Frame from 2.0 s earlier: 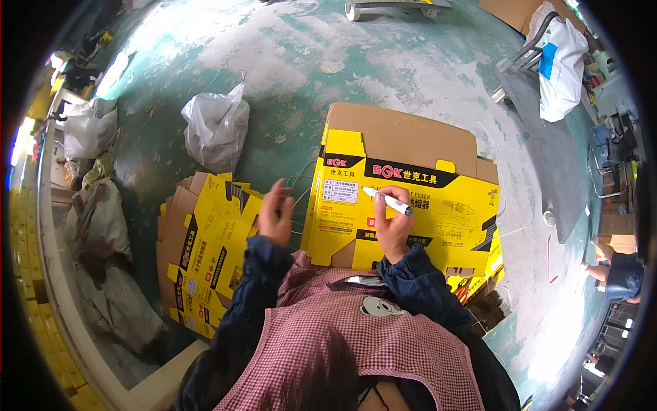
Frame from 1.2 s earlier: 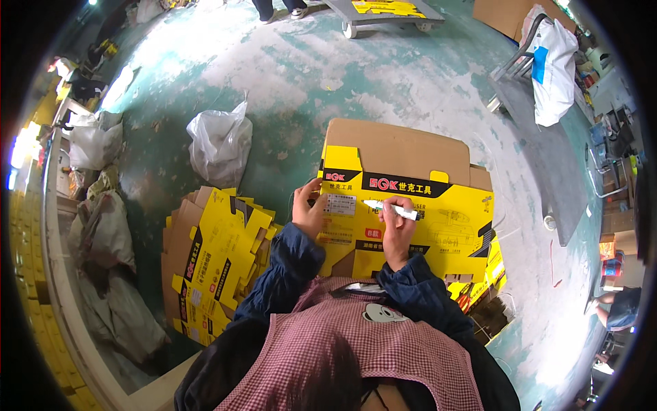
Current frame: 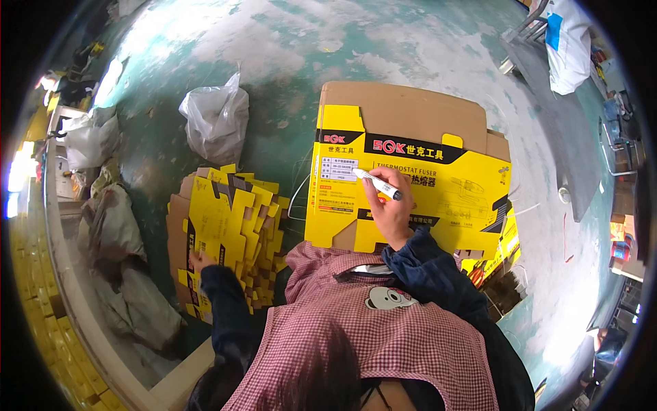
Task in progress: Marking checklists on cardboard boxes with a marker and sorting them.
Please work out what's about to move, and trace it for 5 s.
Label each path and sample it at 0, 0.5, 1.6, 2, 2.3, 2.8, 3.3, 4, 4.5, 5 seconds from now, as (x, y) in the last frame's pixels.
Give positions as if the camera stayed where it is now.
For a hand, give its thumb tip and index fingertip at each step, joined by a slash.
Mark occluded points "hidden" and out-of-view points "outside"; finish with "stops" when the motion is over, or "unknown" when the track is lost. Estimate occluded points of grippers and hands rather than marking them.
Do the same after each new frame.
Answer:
white marker: (378, 184) (394, 182) (401, 184) (400, 185) (400, 193) (390, 187) (379, 186) (401, 199) (388, 188) (380, 182)
flat yellow cardboard box: (214, 231) (213, 246) (213, 246) (213, 246) (213, 246) hidden hidden hidden hidden hidden
flat yellow cardboard box: (409, 175) (414, 177) (417, 178) (413, 178) (398, 181) (213, 229) (213, 259) (213, 259) hidden hidden
flat yellow cardboard box: hidden hidden hidden hidden hidden (410, 176) (410, 176) (406, 170) (210, 230) (211, 259)
left hand: (198, 248)/(196, 242) (322, 183)/(317, 167) (330, 169)/(322, 154) (322, 167)/(323, 156) (329, 174)/(319, 158) (186, 283)/(182, 281) (278, 202)/(270, 185) (310, 187)/(316, 183) (192, 281)/(193, 278) (269, 197)/(262, 184)
right hand: (367, 181)/(377, 177) (386, 178)/(392, 174) (394, 180)/(394, 177) (393, 183)/(396, 179) (393, 191)/(396, 184) (379, 183)/(385, 177) (367, 183)/(376, 178) (386, 195)/(396, 186) (374, 186)/(384, 179) (370, 180)/(378, 176)

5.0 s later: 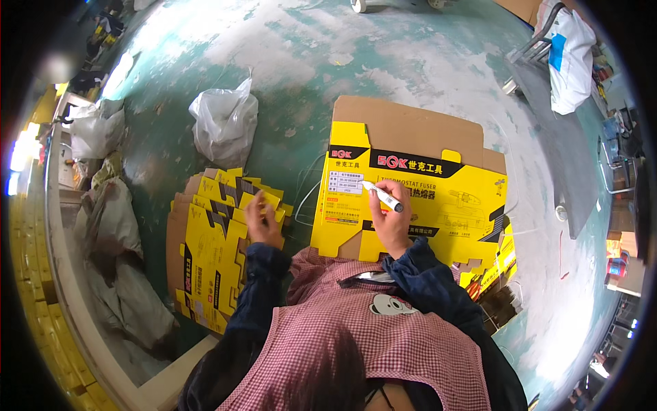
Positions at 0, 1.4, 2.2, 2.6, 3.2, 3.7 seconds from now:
white marker: (383, 195) (399, 199) (388, 192) (469, 208) (485, 310) (481, 279)
flat yellow cardboard box: (413, 185) (220, 210) (201, 264) hidden hidden hidden
flat yellow cardboard box: hidden (395, 187) (401, 185) (235, 183) (282, 228) (282, 228)
left hand: (271, 205)/(264, 193) (173, 273)/(172, 269) (321, 200)/(324, 194) (210, 270)/(198, 262) (232, 139)/(229, 125) (450, 201)/(456, 191)
right hand: (373, 193)/(381, 189) (389, 196)/(397, 186) (380, 191)/(386, 186) (455, 203)/(462, 193) (481, 303)/(490, 300) (465, 273)/(472, 273)

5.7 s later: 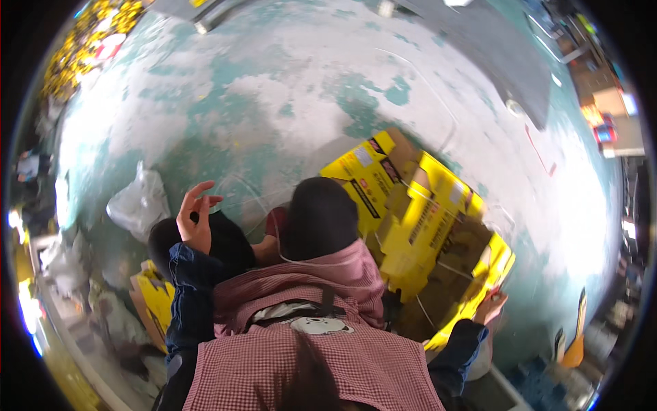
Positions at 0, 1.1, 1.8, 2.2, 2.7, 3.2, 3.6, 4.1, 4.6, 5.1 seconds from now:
white marker: hidden (474, 278) (472, 256) (455, 232) (499, 300) (510, 304) (488, 294) (480, 273) (433, 198) (441, 218)
red-handled scissors: (494, 293) (446, 285) (455, 268) (437, 249) (483, 304) (491, 308) (475, 298) hidden hidden hidden
bundle of flat yellow boxes: (443, 252) (433, 240) stops
left hand: (206, 195)/(211, 183) (388, 245)/(402, 233) (367, 229)/(383, 205) (380, 227)/(383, 193) (377, 217)/(373, 185) (374, 219)/(369, 188) (377, 220)/(372, 188) (377, 224)/(373, 192) (374, 230)/(375, 199) (375, 228)/(375, 201)
right hand: (495, 287)/(496, 291) (442, 286)/(456, 285) (454, 272)/(461, 268) (434, 249)/(441, 246) (478, 308)/(488, 307) (486, 312)/(499, 308) (468, 299)/(477, 300) (486, 270)/(480, 261) (428, 190)/(428, 192) (440, 216)/(451, 205)

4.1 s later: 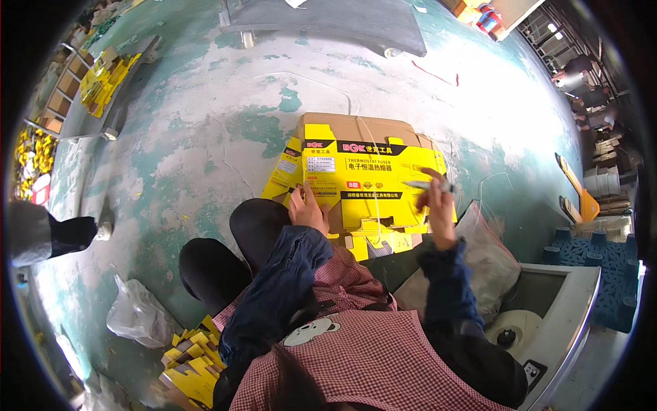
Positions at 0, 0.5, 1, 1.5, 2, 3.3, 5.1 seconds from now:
white marker: (429, 186) (356, 159) (373, 171) (409, 205) (412, 205) (352, 165) (362, 168)
flat yellow cardboard box: (374, 175) (377, 174) (375, 174) (374, 172) (375, 169) (187, 176) (187, 176)
left hand: (325, 207)/(306, 183) (326, 213)/(311, 188) (326, 212)/(312, 190) (353, 214)/(340, 190) (323, 197)/(311, 186) (300, 199)/(286, 181) (164, 242)/(151, 229)
right hand: (432, 179)/(423, 177) (347, 156)/(350, 157) (372, 170)/(374, 156) (396, 206)/(406, 195) (402, 205)/(409, 190) (342, 162)/(346, 164) (354, 166)/(356, 165)

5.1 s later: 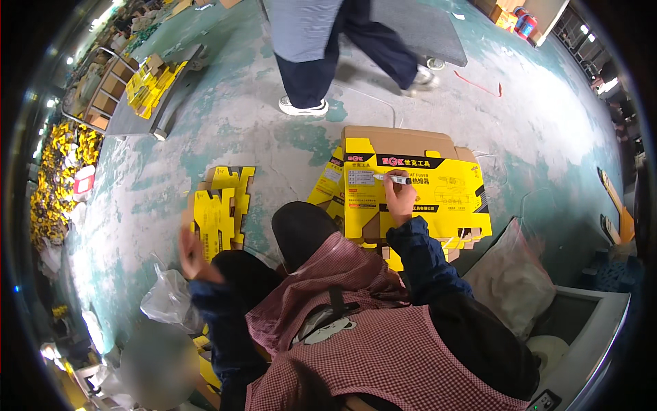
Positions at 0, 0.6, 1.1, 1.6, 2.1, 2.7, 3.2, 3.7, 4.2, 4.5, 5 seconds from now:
white marker: (394, 179) (396, 177) (415, 176) (406, 165) (395, 180) (399, 179) (422, 176) (397, 168) (395, 183) (404, 182) (414, 181)
flat yellow cardboard box: (415, 185) (407, 181) (396, 170) (181, 197) (207, 244) (207, 244) (207, 244) hidden hidden hidden hidden
flat yellow cardboard box: hidden hidden hidden (407, 186) (407, 186) (411, 187) (399, 179) (178, 191) (199, 242) stops
left hand: (201, 242)/(189, 230) (347, 216)/(339, 200) (349, 204)/(342, 197) (171, 282)/(159, 275) (248, 231)/(237, 222) (352, 216)/(346, 197) (351, 201)/(351, 200) (172, 266)/(172, 256) (222, 237)/(216, 226) (355, 220)/(343, 204) (362, 210)/(362, 204)
right hand: (387, 177)/(388, 176) (391, 172)/(392, 174) (411, 173)/(409, 170) (403, 162)/(403, 160) (391, 177)/(392, 179) (393, 175)/(394, 177) (422, 169)/(418, 172) (395, 168)/(397, 163) (387, 181)/(391, 181) (396, 179)/(399, 179) (411, 174)/(411, 177)

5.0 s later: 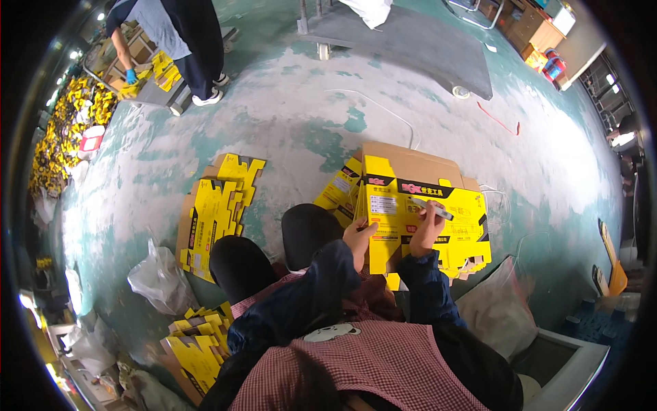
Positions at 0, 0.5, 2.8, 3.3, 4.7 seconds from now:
white marker: (432, 209) (450, 203) (435, 196) (416, 207) (442, 199)
flat yellow cardboard box: (423, 211) (250, 140) hidden hidden hidden
flat yellow cardboard box: hidden (422, 209) (207, 169) (215, 220) hidden
flat yellow cardboard box: hidden hidden (423, 212) (423, 212) (225, 153)
left hand: (376, 226)/(377, 220) (214, 232)/(203, 223) (165, 251)/(162, 237) (199, 221)/(195, 214) (195, 227)/(185, 217)
right hand: (430, 202)/(430, 205) (446, 201)/(447, 198) (432, 192)/(433, 191) (411, 202)/(414, 202) (440, 194)/(440, 191)

